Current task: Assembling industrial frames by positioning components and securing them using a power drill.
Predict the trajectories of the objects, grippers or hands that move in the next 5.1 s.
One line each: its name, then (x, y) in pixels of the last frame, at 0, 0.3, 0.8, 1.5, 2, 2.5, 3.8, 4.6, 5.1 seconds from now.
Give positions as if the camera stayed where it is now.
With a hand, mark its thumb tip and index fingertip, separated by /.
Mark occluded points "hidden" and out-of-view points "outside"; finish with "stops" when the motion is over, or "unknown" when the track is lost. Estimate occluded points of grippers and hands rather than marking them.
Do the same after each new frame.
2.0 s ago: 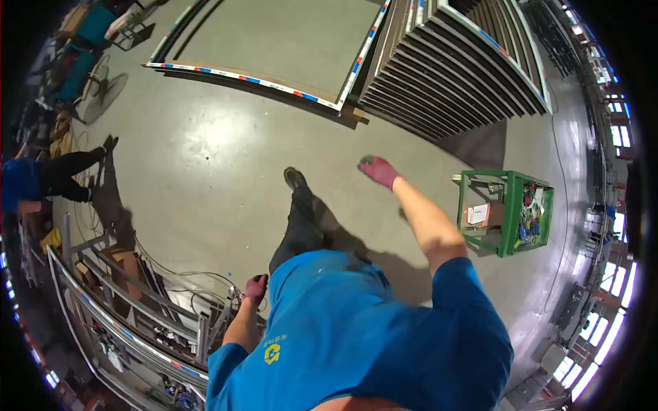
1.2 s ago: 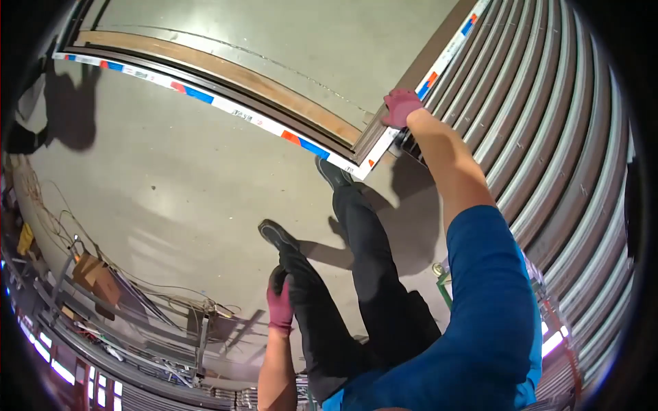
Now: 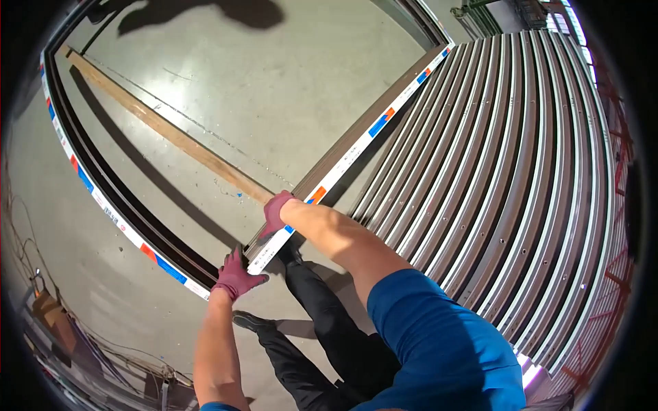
large brown window frame with white tape: (344, 156) (348, 155) (352, 168) (363, 141) (344, 156) (277, 106) (178, 369) (199, 409) outside
left hand: (265, 278)/(240, 244) (252, 249)/(240, 243) (260, 251)/(254, 254) (247, 266)/(239, 268) (229, 257)/(217, 260) (243, 231)/(235, 220) (191, 379)/(188, 370) outside/(196, 401) outside
right hand: (262, 239)/(276, 217) (266, 237)/(281, 220) (338, 165)/(344, 150) (332, 171)/(328, 158) (372, 112)/(367, 110) (307, 104)/(307, 106) (204, 381)/(201, 360) outside outside

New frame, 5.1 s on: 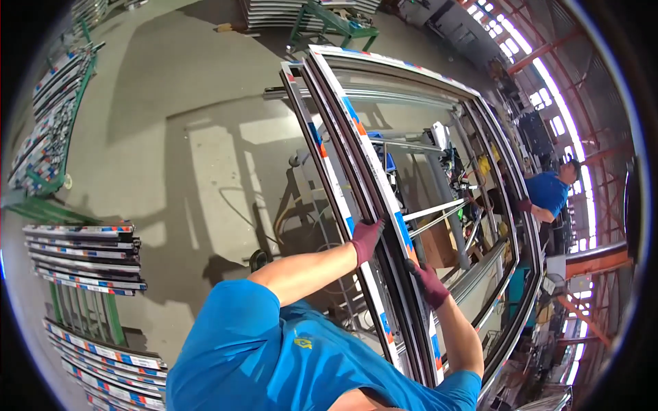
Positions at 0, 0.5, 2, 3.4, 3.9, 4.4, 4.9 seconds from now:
large brown window frame with white tape: (396, 241) (363, 223) (335, 151) stops
left hand: (385, 215)/(379, 224) (340, 196)/(332, 197) (372, 195)/(380, 169) (312, 98)/(314, 94) (310, 95)/(309, 91) (306, 107)/(309, 99) (333, 116)/(328, 106)
right hand: (411, 263)/(405, 264) (370, 242)/(371, 241) (356, 179)/(350, 176) (339, 131)/(342, 133) (375, 187)/(387, 188) (384, 190)/(389, 192) (398, 166)/(408, 158)

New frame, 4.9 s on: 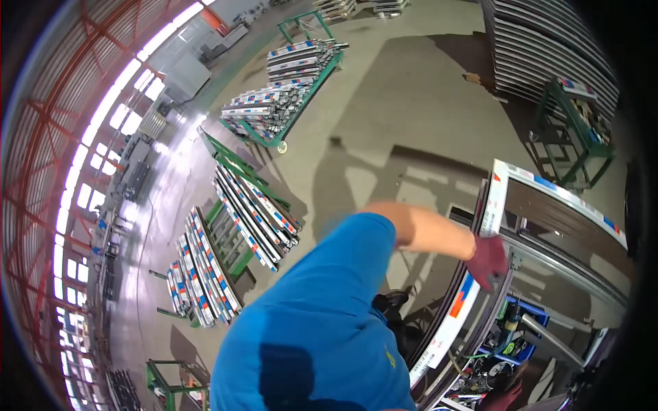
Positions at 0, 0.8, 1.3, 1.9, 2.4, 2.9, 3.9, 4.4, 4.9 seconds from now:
wooden-handled hammer: (509, 373) outside outside outside outside outside (438, 401) (451, 406) (451, 393)
small white profile block: hidden (468, 324) (470, 320) (440, 374) (433, 365) (429, 362) (423, 362) (427, 361) (448, 372)
left hand: (484, 296)/(494, 277) (451, 318)/(470, 318) (471, 322)/(485, 321) (439, 376)/(454, 372) (434, 368)/(439, 361) (429, 362)/(435, 356) (424, 360)/(434, 351) (425, 363)/(432, 356) (442, 371)/(445, 368)
right hand: (503, 382)/(521, 381) (453, 390)/(468, 387) (401, 403)/(412, 402) outside/(418, 409) outside outside/(437, 404) (432, 406)/(443, 398) (447, 408)/(451, 401) (434, 387)/(453, 386)

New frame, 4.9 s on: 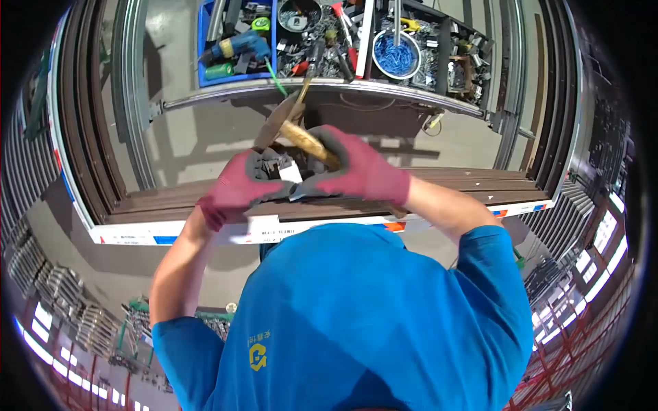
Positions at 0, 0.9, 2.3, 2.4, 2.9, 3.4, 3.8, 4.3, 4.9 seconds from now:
wooden-handled hammer: (314, 147) (390, 83) stops
blue power drill with yellow tape: (240, 47) (240, 47) (318, 107) (334, 100) (316, 132) (298, 131) (286, 131) (275, 129) (265, 138)
left hand: (287, 185)/(286, 168) (221, 209)/(213, 197) (253, 194)/(221, 176) (224, 216)/(207, 202) (233, 228)/(211, 212) stops
right hand: (313, 184)/(309, 135) (348, 45)/(357, 33) (385, 95)/(333, 87) (394, 74)/(343, 59) (356, 97)/(311, 88) (336, 94)/(293, 95) (326, 95)/(291, 108) (314, 96)/(278, 110) (309, 110)/(283, 122)

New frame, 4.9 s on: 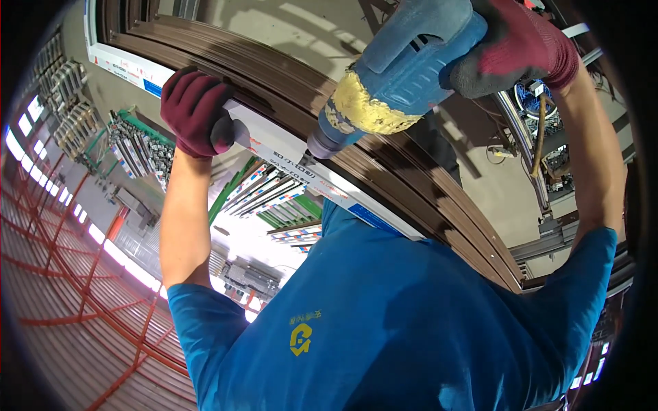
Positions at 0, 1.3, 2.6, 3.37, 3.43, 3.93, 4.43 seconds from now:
blue power drill with yellow tape: (399, 77) (425, 64) (419, 72) outside outside outside hidden
left hand: (240, 130)/(226, 84) (241, 127)/(223, 87) (241, 128)/(227, 88) (242, 134)/(229, 98) (244, 134)/(230, 98) (267, 109)/(250, 81) (280, 55)/(254, 42)
right hand: (485, 96)/(413, 53) (483, 73)/(438, 41) (492, 124)/(448, 79) (481, 4)/outside outside outside outside

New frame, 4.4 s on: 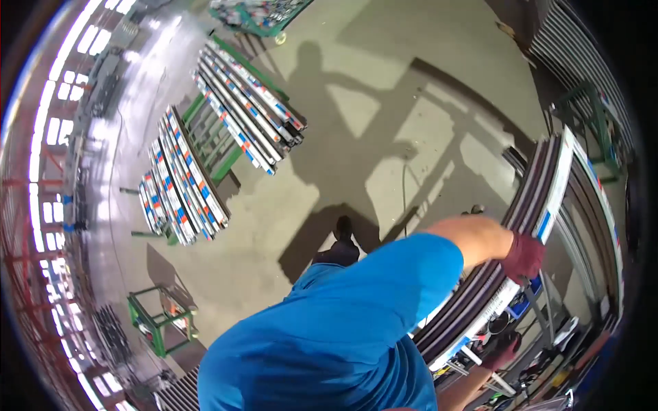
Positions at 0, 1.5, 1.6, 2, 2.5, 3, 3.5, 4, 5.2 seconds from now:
long brown profile bar with white tape: hidden (256, 148) (236, 143) (195, 153) (168, 183) (189, 188) (237, 240) (342, 291) (532, 360)
left hand: (512, 279)/(520, 266) (208, 191)/(201, 195) (222, 199)/(215, 202) (236, 200)/(232, 206) (185, 204)/(189, 225) (198, 228)/(209, 245) (321, 355)/(331, 345) (495, 135)/(516, 161) (439, 260)/(461, 245)
right hand: (513, 326)/(513, 322) (270, 173)/(276, 166) (249, 172)/(256, 166) (208, 172)/(212, 173) (185, 199)/(192, 203) (205, 169)/(191, 180) (243, 218)/(236, 228) (375, 243)/(384, 262) (504, 344)/(522, 334)

